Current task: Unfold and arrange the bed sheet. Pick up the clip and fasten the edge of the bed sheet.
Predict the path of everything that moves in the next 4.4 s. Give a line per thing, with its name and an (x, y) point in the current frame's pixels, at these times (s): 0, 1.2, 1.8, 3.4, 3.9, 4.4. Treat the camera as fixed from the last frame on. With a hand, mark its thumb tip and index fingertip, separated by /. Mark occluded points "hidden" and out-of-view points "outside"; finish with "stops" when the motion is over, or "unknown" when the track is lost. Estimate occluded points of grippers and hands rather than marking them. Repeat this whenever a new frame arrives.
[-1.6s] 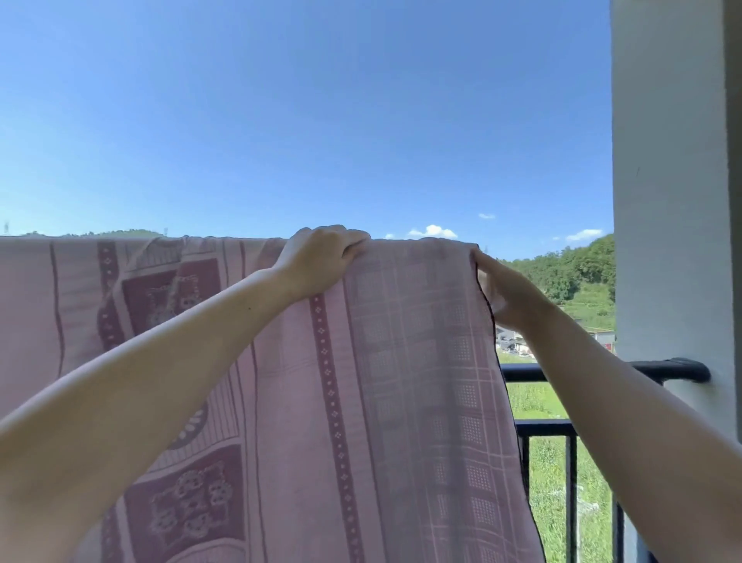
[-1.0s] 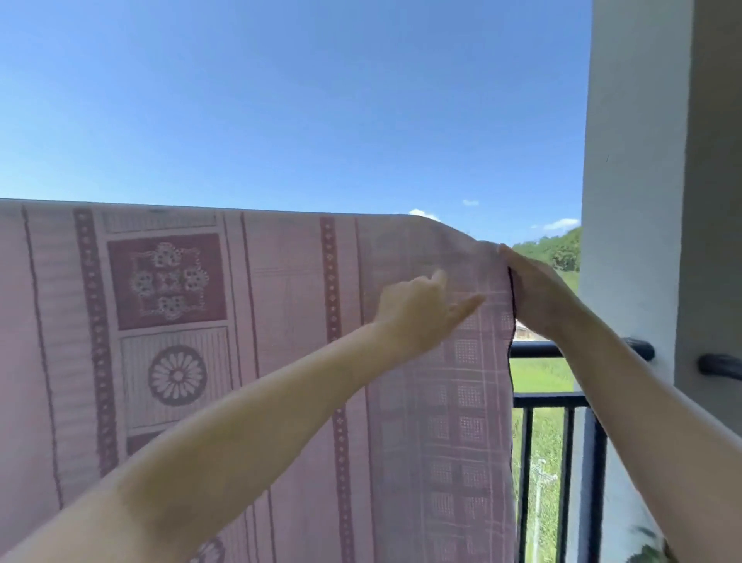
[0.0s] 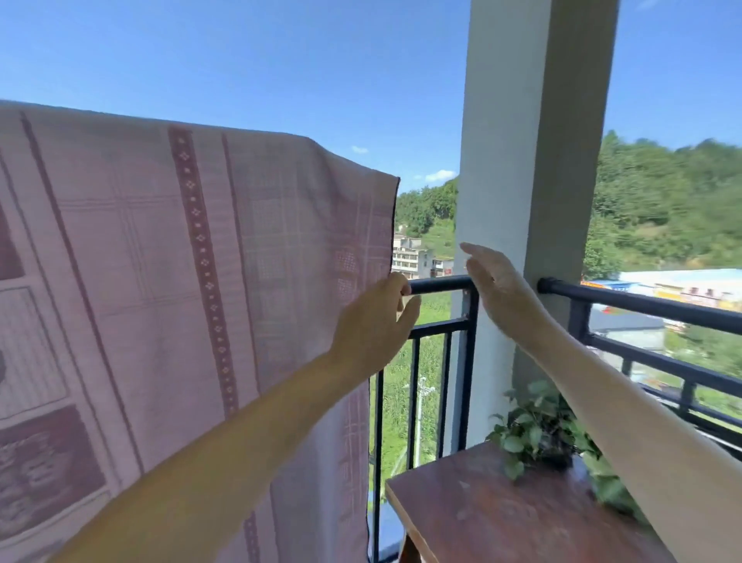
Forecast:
white plastic clip: hidden outside outside hidden hidden (328, 263)
white plastic clip: hidden outside outside (362, 357) (380, 327) (364, 283)
left hand: (416, 292)/(408, 293) outside outside unknown
right hand: (468, 257)/(458, 244) outside outside (375, 362)/(360, 352) (407, 331)/(376, 324) (377, 285)/(376, 274)

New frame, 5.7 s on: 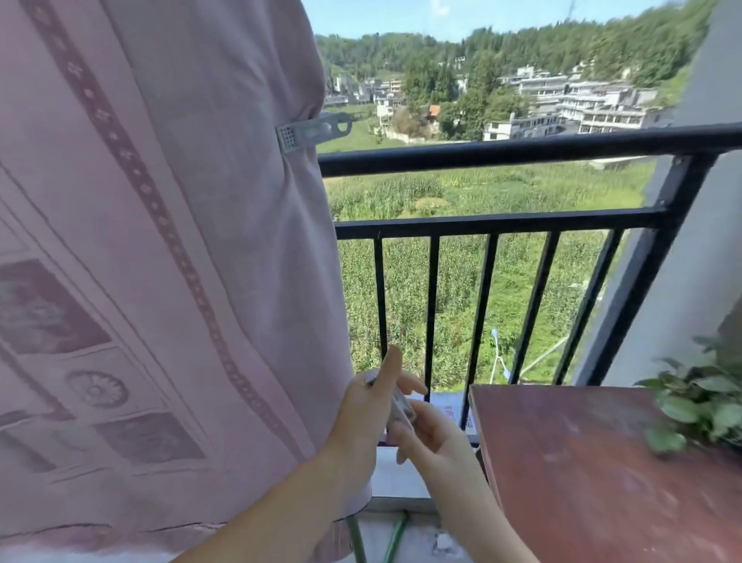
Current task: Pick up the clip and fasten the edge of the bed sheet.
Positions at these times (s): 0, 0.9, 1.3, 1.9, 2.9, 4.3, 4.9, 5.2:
pink patterned bed sheet: (162, 267) hidden hidden (178, 271) hidden outside stops
white plastic clip: (394, 402) (421, 384) (372, 368) hidden hidden hidden hidden hidden
right hand: (390, 425)/(381, 419) (419, 404)/(419, 391) (384, 374)/(387, 380) (413, 401)/(426, 352) outside outside outside outside

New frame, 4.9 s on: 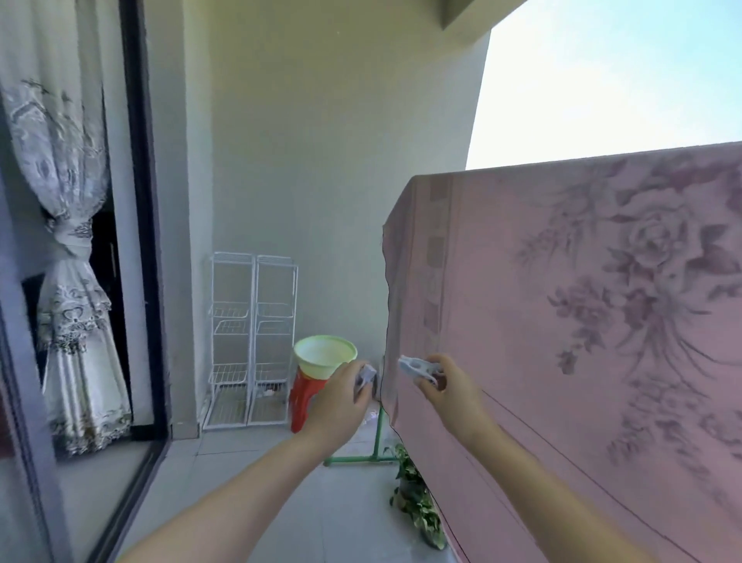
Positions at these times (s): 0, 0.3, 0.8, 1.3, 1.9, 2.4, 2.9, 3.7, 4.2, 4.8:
pink patterned bed sheet: (580, 337) (580, 337) (580, 337) (580, 337) (427, 235) (418, 236) (417, 238) stops
white plastic clip: (365, 376) (317, 327) (361, 266) (384, 235) (400, 230) (395, 229) (396, 227) (392, 237) (380, 244) (380, 237)
white plastic clip: (420, 369) (348, 316) (358, 269) (385, 216) (395, 211) (392, 208) (399, 217) (387, 218) stops
left hand: (370, 377)/(375, 370) (320, 327)/(323, 322) (343, 282)/(351, 280) (389, 231)/(386, 222) (407, 226)/(400, 230) (400, 225)/(396, 228) (399, 221)/(401, 225) (395, 228)/(397, 227) (383, 240)/(384, 235) (394, 273)/(395, 265)
right hand: (418, 377)/(421, 362) (346, 322)/(352, 314) (357, 273)/(362, 272) (389, 221)/(389, 220) (394, 214)/(395, 210) (391, 207)/(395, 208) (398, 213)/(400, 214) (385, 210)/(390, 211) (378, 244)/(382, 246) (376, 235)/(383, 240)

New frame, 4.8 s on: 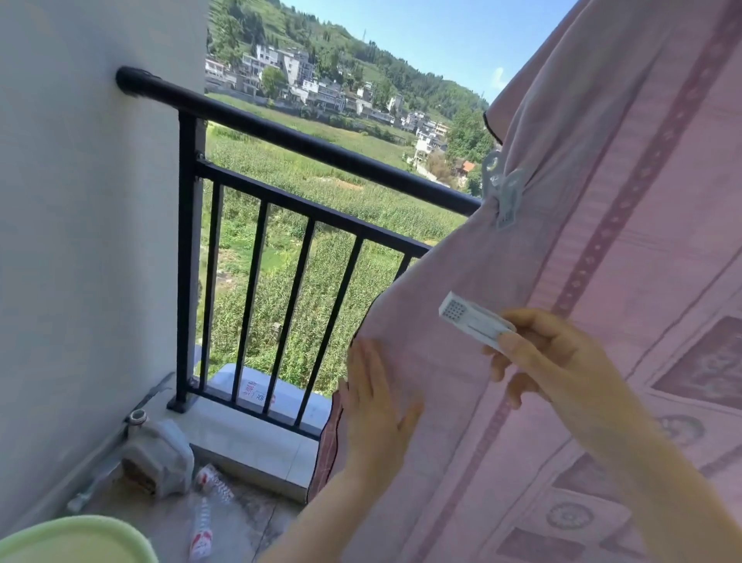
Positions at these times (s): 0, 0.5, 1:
pink patterned bed sheet: (580, 302) (565, 329) (515, 368)
white plastic clip: (475, 322) (395, 331) (380, 387)
left hand: (427, 392)/(371, 339) (399, 383)/(384, 413) (368, 389)/(375, 405)
right hand: (506, 347)/(483, 333) (387, 334)/(395, 314) (356, 372)/(371, 371)

